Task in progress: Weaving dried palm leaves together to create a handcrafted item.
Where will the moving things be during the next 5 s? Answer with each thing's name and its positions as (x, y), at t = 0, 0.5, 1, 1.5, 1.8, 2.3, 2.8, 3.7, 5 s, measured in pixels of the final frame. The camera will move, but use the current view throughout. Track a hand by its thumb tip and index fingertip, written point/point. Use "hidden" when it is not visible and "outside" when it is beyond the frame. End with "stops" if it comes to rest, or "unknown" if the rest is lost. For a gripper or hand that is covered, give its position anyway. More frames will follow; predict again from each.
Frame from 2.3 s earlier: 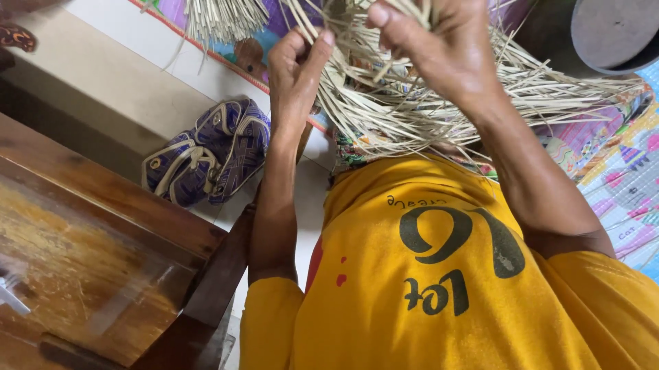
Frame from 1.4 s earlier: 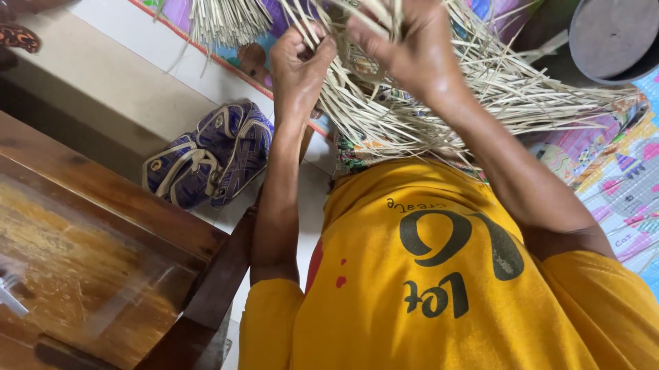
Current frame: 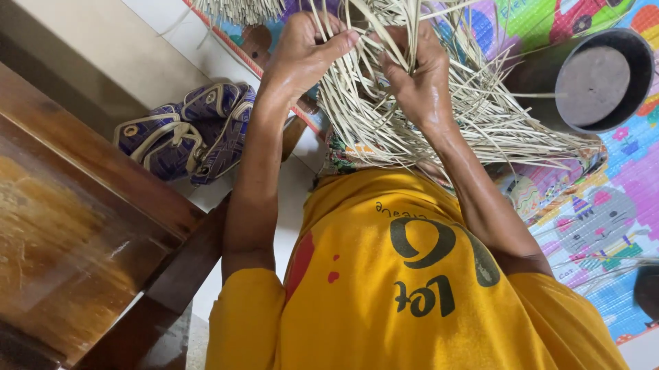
partly woven bunch of dried palm leaf strips: (391, 77) (390, 76) (409, 78) (420, 62) (399, 70) (391, 70) (383, 70) (392, 76) (401, 72)
left hand: (354, 39)/(349, 42) (353, 49)/(347, 51) (352, 30)/(354, 37) (363, 31)/(356, 36) outside (261, 14)/(270, 18) (318, 37)/(313, 33) (352, 52)/(348, 41) (353, 36)/(349, 24)
right hand: (380, 57)/(375, 41) (372, 57)/(371, 60) outside (347, 88)/(377, 48) (380, 114)/(379, 125) (373, 92)/(381, 99) (368, 98)/(383, 107) (347, 88)/(356, 29) outside

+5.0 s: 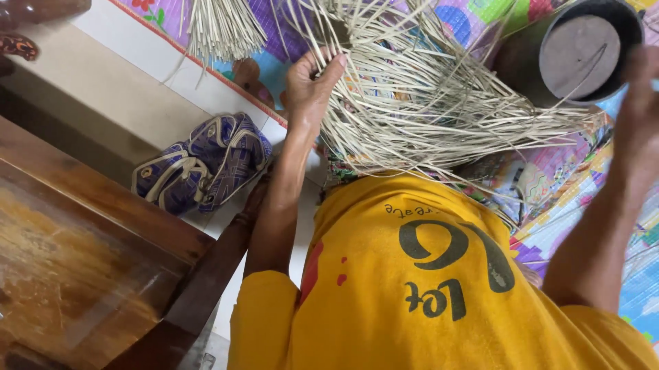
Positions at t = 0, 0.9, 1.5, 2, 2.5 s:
partly woven bunch of dried palm leaf strips: (391, 87) (412, 76) (380, 80) (355, 77) (380, 45)
left hand: (342, 62)/(338, 52) (371, 55)/(329, 25) (335, 54)/(336, 42) (288, 51)/(290, 38) outside
right hand: (645, 54)/(638, 58) (319, 126)/(319, 132) (391, 77)/(414, 51) (440, 27)/(426, 31) (413, 196)/(451, 121)

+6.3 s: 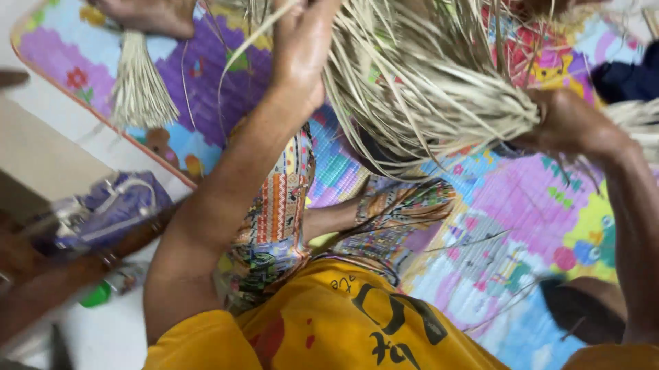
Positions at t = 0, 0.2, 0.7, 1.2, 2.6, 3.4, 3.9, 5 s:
partly woven bunch of dried palm leaf strips: (412, 77) (411, 98) (398, 168) (396, 165) (401, 190) (405, 198) (414, 204) (420, 205)
right hand: (513, 147)/(510, 98) (500, 197)/(493, 177) (450, 227)/(478, 201) (456, 224)/(481, 207) (386, 186)/(387, 192) (401, 191)/(405, 195) (400, 185)/(401, 182) (409, 180)/(411, 187)

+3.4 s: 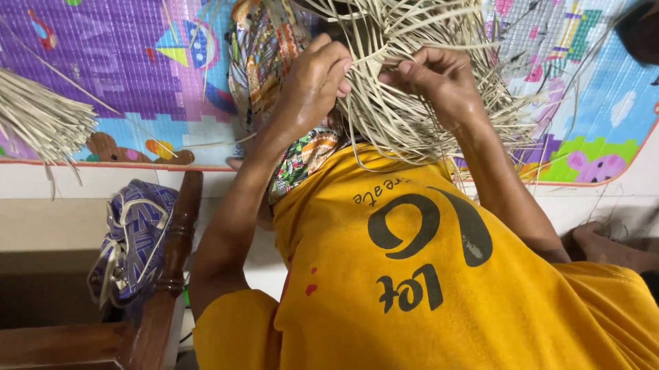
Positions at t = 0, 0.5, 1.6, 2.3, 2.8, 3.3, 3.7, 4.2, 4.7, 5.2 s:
partly woven bunch of dried palm leaf strips: (407, 82) (423, 85) (433, 84) (419, 80) (429, 81) (408, 71) (415, 74) (417, 81) stops
left hand: (352, 67)/(348, 74) (384, 74)/(389, 71) (384, 75)/(381, 84) (373, 58)/(371, 59) (382, 66)/(376, 71) (379, 60)/(377, 56) (385, 56)/(376, 65) (383, 51)/(378, 52) (380, 53)/(377, 51) (379, 56)/(379, 55)
right hand: (398, 71)/(405, 75) (394, 68)/(394, 65) (405, 56)/(412, 68) (424, 75)/(434, 85) (394, 55)/(399, 58) (384, 46)/(393, 44) (406, 65)/(409, 72) (421, 12)/(438, 7) (402, 60)/(412, 55) (391, 69)/(392, 69)

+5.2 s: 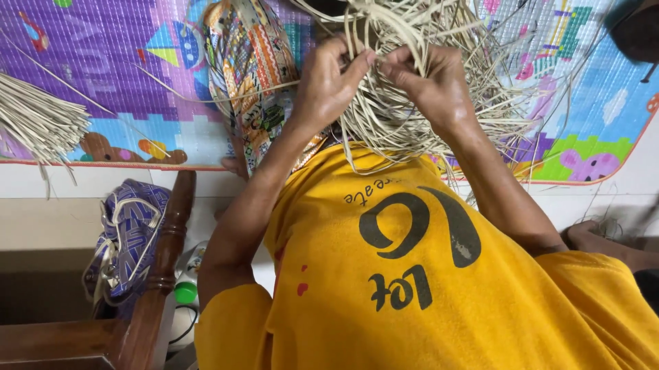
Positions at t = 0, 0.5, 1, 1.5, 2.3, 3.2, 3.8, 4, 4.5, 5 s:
partly woven bunch of dried palm leaf strips: (407, 82) (402, 81) (397, 83) (396, 80) (397, 84) (407, 73) (407, 69) (407, 69) (401, 75) (402, 75)
left hand: (372, 58)/(372, 57) (362, 46)/(360, 35) (363, 52)/(360, 41) (362, 53)/(359, 49) (360, 52)/(357, 53) (373, 35)/(360, 37) (343, 2)/(340, 1) (313, 12)/(311, 13) (350, 71)/(352, 69) (361, 60)/(363, 48)
right hand: (383, 70)/(384, 70) (377, 28)/(384, 5) (372, 39)/(368, 23) (402, 57)/(405, 50) (374, 62)/(376, 58) (454, 62)/(536, 11) (379, 112)/(393, 112) (384, 111)/(398, 115) (392, 106)/(408, 113) (392, 110)/(410, 115)

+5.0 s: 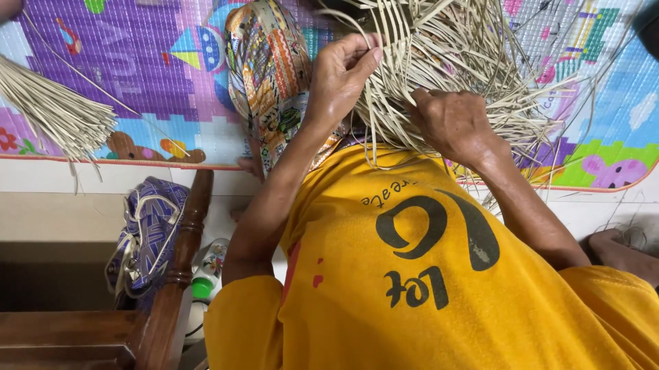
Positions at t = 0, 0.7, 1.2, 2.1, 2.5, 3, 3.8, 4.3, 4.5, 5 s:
partly woven bunch of dried palm leaf strips: (422, 72) (420, 72) (426, 68) (422, 68) (440, 66) (437, 70) (467, 58) (443, 72) (438, 76) (425, 73)
left hand: (380, 57)/(383, 45) (375, 70)/(385, 44) (383, 63)/(384, 34) (364, 56)/(376, 55) (398, 52)/(401, 45) (398, 53)/(400, 47) (408, 42)/(408, 32) (375, 137)/(363, 140) (382, 47)/(374, 36) (365, 61)/(364, 58)
right hand: (411, 108)/(428, 112) (383, 41)/(382, 30) (397, 58)/(400, 62) (532, 97)/(544, 93) (416, 43)/(415, 39) (417, 42)/(416, 40) (226, 153)/(224, 79) (425, 59)/(438, 46) (399, 76)/(407, 89) (374, 91)/(388, 113)

